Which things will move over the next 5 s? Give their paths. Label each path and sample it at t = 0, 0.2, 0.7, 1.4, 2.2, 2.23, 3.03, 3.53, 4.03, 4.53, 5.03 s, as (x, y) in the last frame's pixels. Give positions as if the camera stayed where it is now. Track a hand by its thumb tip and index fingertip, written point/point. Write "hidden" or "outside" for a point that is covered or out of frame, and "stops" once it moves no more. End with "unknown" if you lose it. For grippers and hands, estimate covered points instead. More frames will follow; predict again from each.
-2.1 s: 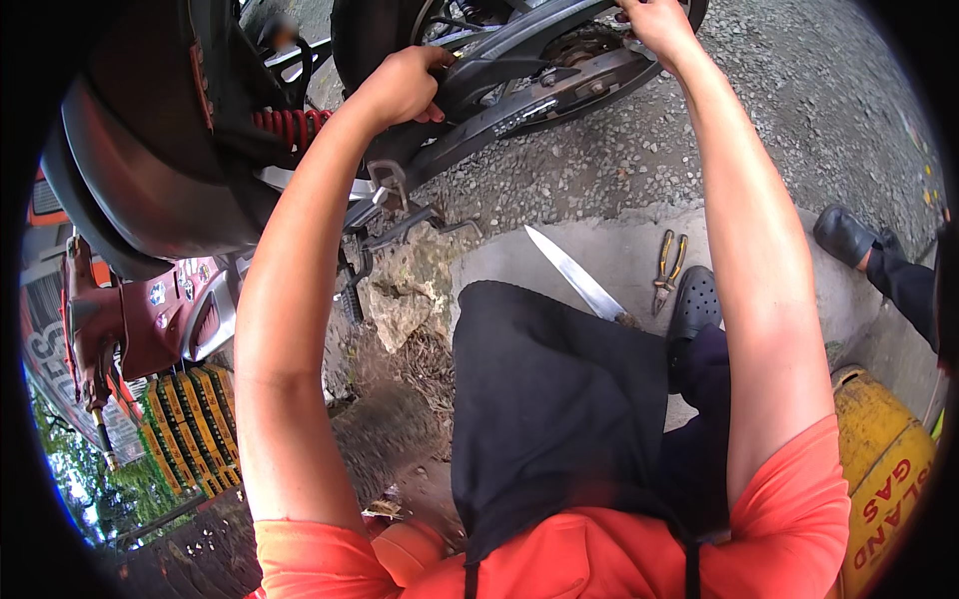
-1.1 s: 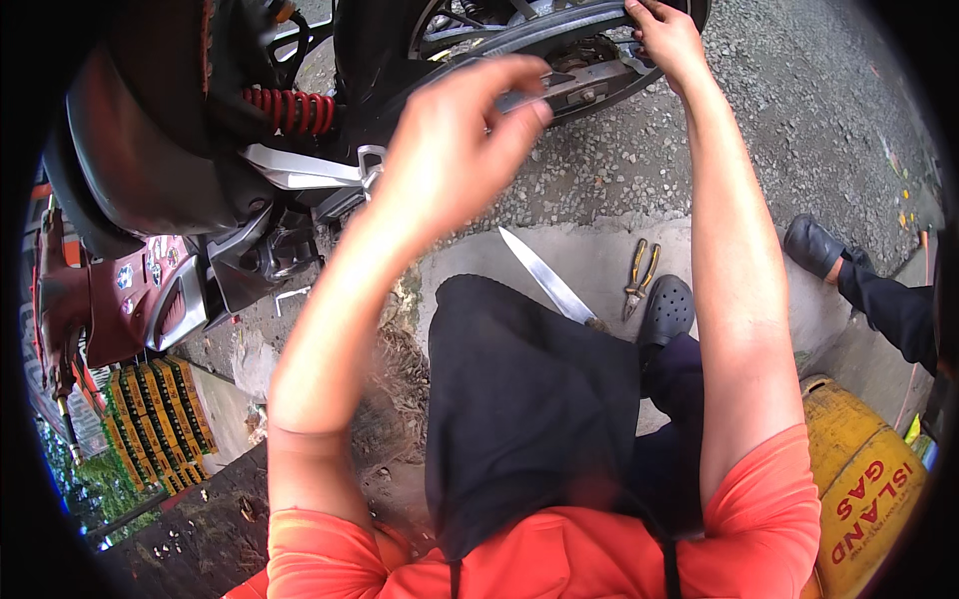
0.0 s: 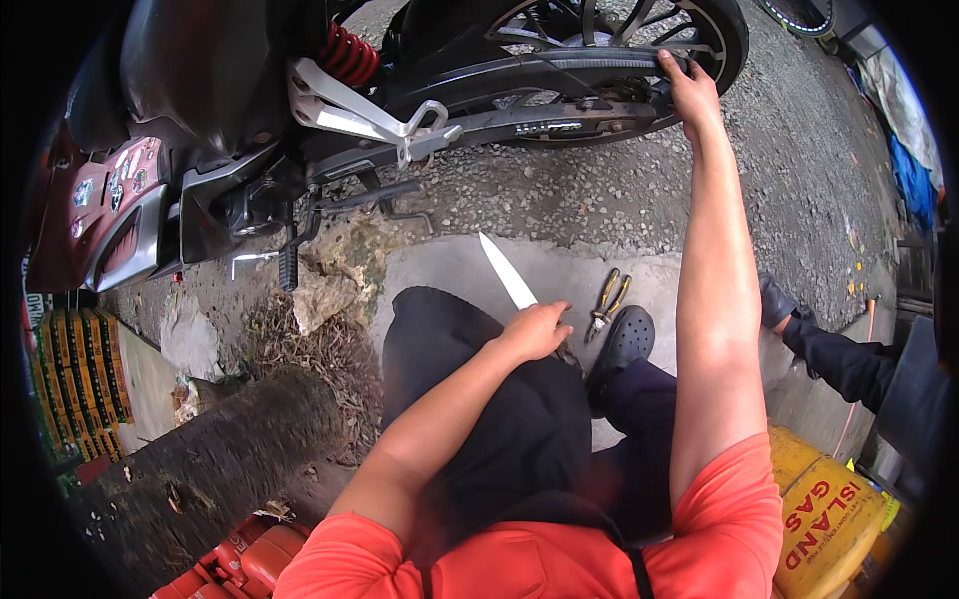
black plastic motorcycle chain guard: (532, 69) (530, 64) (554, 57) (548, 61) (566, 59) (566, 58) (567, 60) (566, 58) (548, 65) stops
left hand: (567, 330)/(566, 307) (572, 312)/(570, 293) (517, 50)/(506, 58) (516, 57)/(509, 58) (523, 54)/(509, 46) (525, 54)/(512, 46) (519, 81)/(512, 52) (532, 74)/(522, 46) (611, 320)/(610, 303) (583, 320)/(580, 305) (554, 205)/(558, 199)
right hand: (659, 51)/(678, 57) (659, 50)/(677, 55) (639, 53)/(679, 58) (638, 58)/(674, 56) (686, 71)/(687, 77) (688, 75)/(690, 81) (669, 69)/(664, 76) (670, 73)/(664, 79) (689, 264)/(694, 236) (665, 320)/(678, 277) (651, 322)/(662, 275)

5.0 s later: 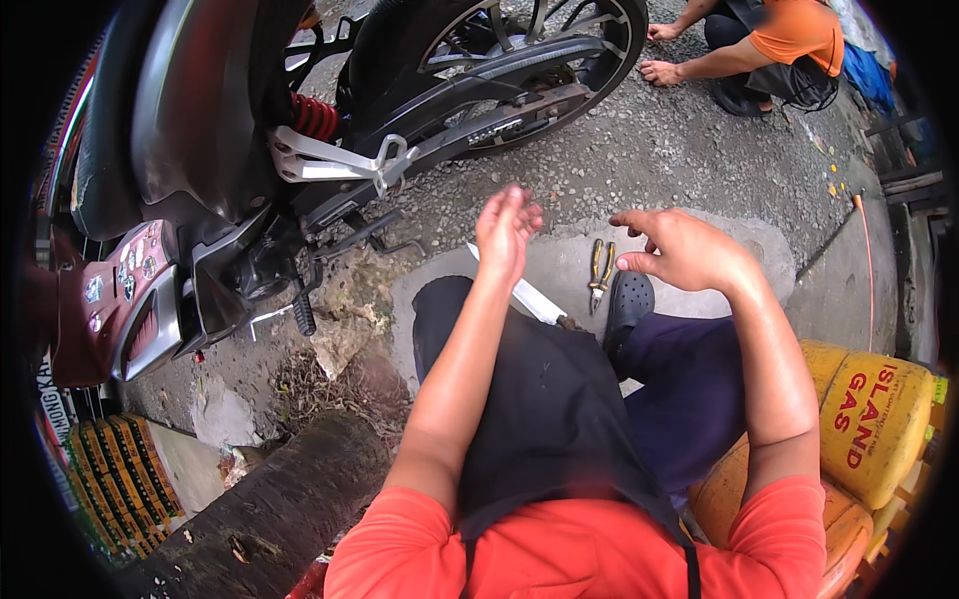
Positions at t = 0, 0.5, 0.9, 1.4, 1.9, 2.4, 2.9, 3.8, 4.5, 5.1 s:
black plastic motorcycle chain guard: (482, 78) (482, 78) (482, 78) (482, 78) (482, 78) (470, 86) (473, 88) (468, 96) (464, 98) (481, 83)
left hand: (515, 196)/(519, 191) (401, 103)/(434, 105) (536, 152)/(503, 140) (390, 101)/(436, 101) (403, 132)/(435, 116) (424, 130)/(455, 112) (432, 123)/(463, 108) (415, 134)/(460, 96) (421, 135)/(453, 84) (414, 123)/(459, 108)
right hand: (624, 263)/(622, 222) (634, 271)/(634, 229) (631, 272)/(627, 228) (619, 279)/(614, 231) (604, 242)/(599, 205) (479, 99)/(458, 62) (481, 82)/(457, 70) (419, 85)/(464, 81) (426, 82)/(450, 76) (598, 37)/(618, 44)

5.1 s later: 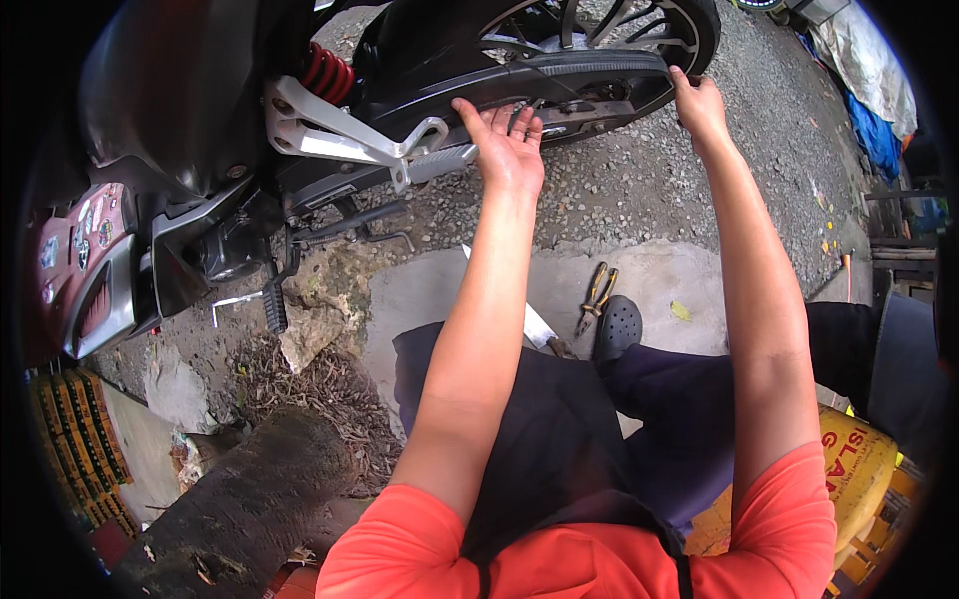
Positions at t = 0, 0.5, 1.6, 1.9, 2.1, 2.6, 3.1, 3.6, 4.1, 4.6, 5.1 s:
black plastic motorcycle chain guard: (521, 75) (512, 70) (502, 76) (506, 75) (510, 74) (517, 72) (525, 70) stops
left hand: (447, 105)/(496, 99) (446, 94)/(487, 103) (523, 255)/(509, 248) (471, 224)/(467, 224) (414, 238)/(413, 237) (411, 333)/(403, 337) (547, 237)/(534, 214) (568, 291)/(560, 277) stops
right hand: (664, 60)/(677, 72) (647, 51)/(635, 65) (673, 46)/(653, 65) (702, 93)/(691, 102) (696, 168)/(702, 163) (691, 236)/(694, 210) (698, 299)/(704, 257) (665, 302)/(666, 258) (665, 310)/(666, 263) stops

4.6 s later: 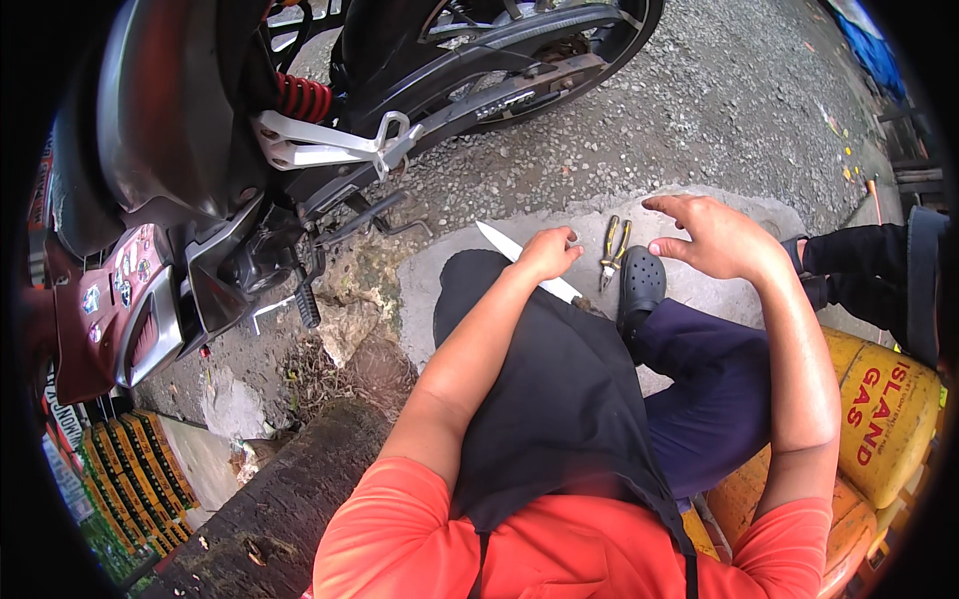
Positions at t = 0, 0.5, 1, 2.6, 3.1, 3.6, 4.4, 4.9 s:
thin metal wire: hidden hidden hidden hidden hidden (814, 314) (631, 191) (635, 206)
left hand: (580, 251)/(569, 239) (582, 251)/(572, 239) (551, 201)/(546, 187) (448, 213)/(442, 212) (482, 188)/(473, 183) (687, 237)/(680, 214) (631, 169)/(632, 165) (634, 215)/(634, 203)
right hand: (657, 248)/(655, 202) (660, 250)/(657, 204) (681, 254)/(680, 211) (617, 372)/(617, 373) (682, 390)/(689, 386) (809, 320)/(818, 307) (708, 229)/(706, 213) (678, 158)/(670, 128)

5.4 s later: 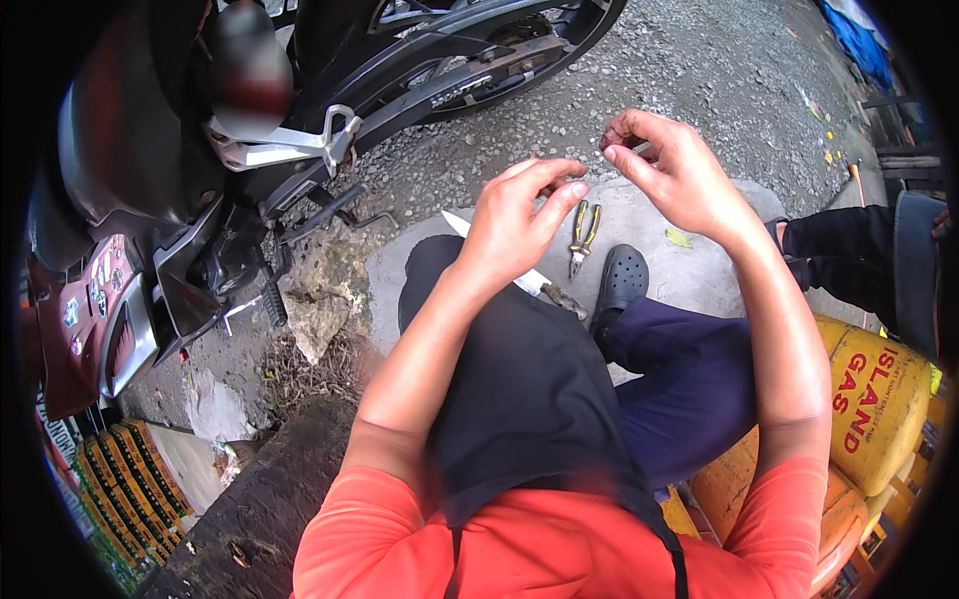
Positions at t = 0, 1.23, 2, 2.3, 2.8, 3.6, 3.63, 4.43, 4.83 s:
black plastic motorcycle chain guard: (432, 39) (432, 39) (432, 39) (432, 39) (432, 39) (432, 39) (432, 39) (453, 41) (437, 65)
thin metal wire: (587, 169) (531, 142) (476, 76) (475, 74) (477, 76) (481, 72) (480, 70) (450, 80) (426, 87)
left hand: (581, 188)/(577, 172) (530, 140)/(525, 128) (463, 57)/(462, 60) (464, 57)/(465, 62) (464, 59)/(467, 67) (465, 60)/(467, 66) (465, 58)/(467, 65) (437, 84)/(436, 86) (350, 99)/(389, 106)
right hand: (615, 150)/(614, 138) (570, 167)/(574, 145) (624, 157)/(612, 145) (632, 159)/(621, 147) (629, 161)/(614, 138) (647, 127)/(649, 127) (647, 109)/(650, 110) (581, 13)/(578, 3) (573, 15)/(569, 6)

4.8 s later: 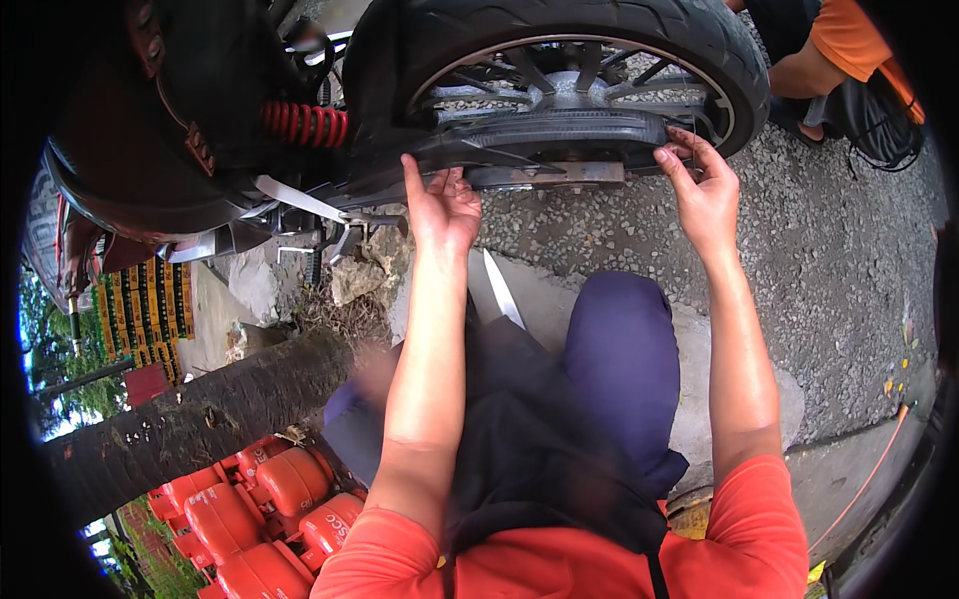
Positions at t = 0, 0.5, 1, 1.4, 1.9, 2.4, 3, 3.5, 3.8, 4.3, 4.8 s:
black plastic motorcycle chain guard: (512, 132) (511, 131) (500, 133) (481, 137) (486, 126) stops
thin metal wire: (487, 157) (488, 158) (504, 139) (488, 154) hidden hidden hidden hidden hidden hidden hidden
left hand: (401, 156)/(450, 159) (423, 164)/(465, 161) (451, 172)/(469, 161) (465, 172)/(474, 166) (467, 164)/(480, 154) (458, 159)/(484, 158) (443, 163)/(477, 157) (440, 164)/(471, 156) (439, 164)/(467, 156) (465, 147)/(472, 152) (467, 137)/(475, 145)
right hand: (661, 150)/(671, 130) (659, 164)/(662, 147) (572, 142)/(542, 115) (545, 136)/(506, 119) (560, 146)/(523, 126) (553, 145)/(529, 129) (507, 110)/(481, 103) (484, 111)/(470, 104) (502, 117)/(488, 106) (489, 119)/(483, 111) (492, 120)/(477, 113)

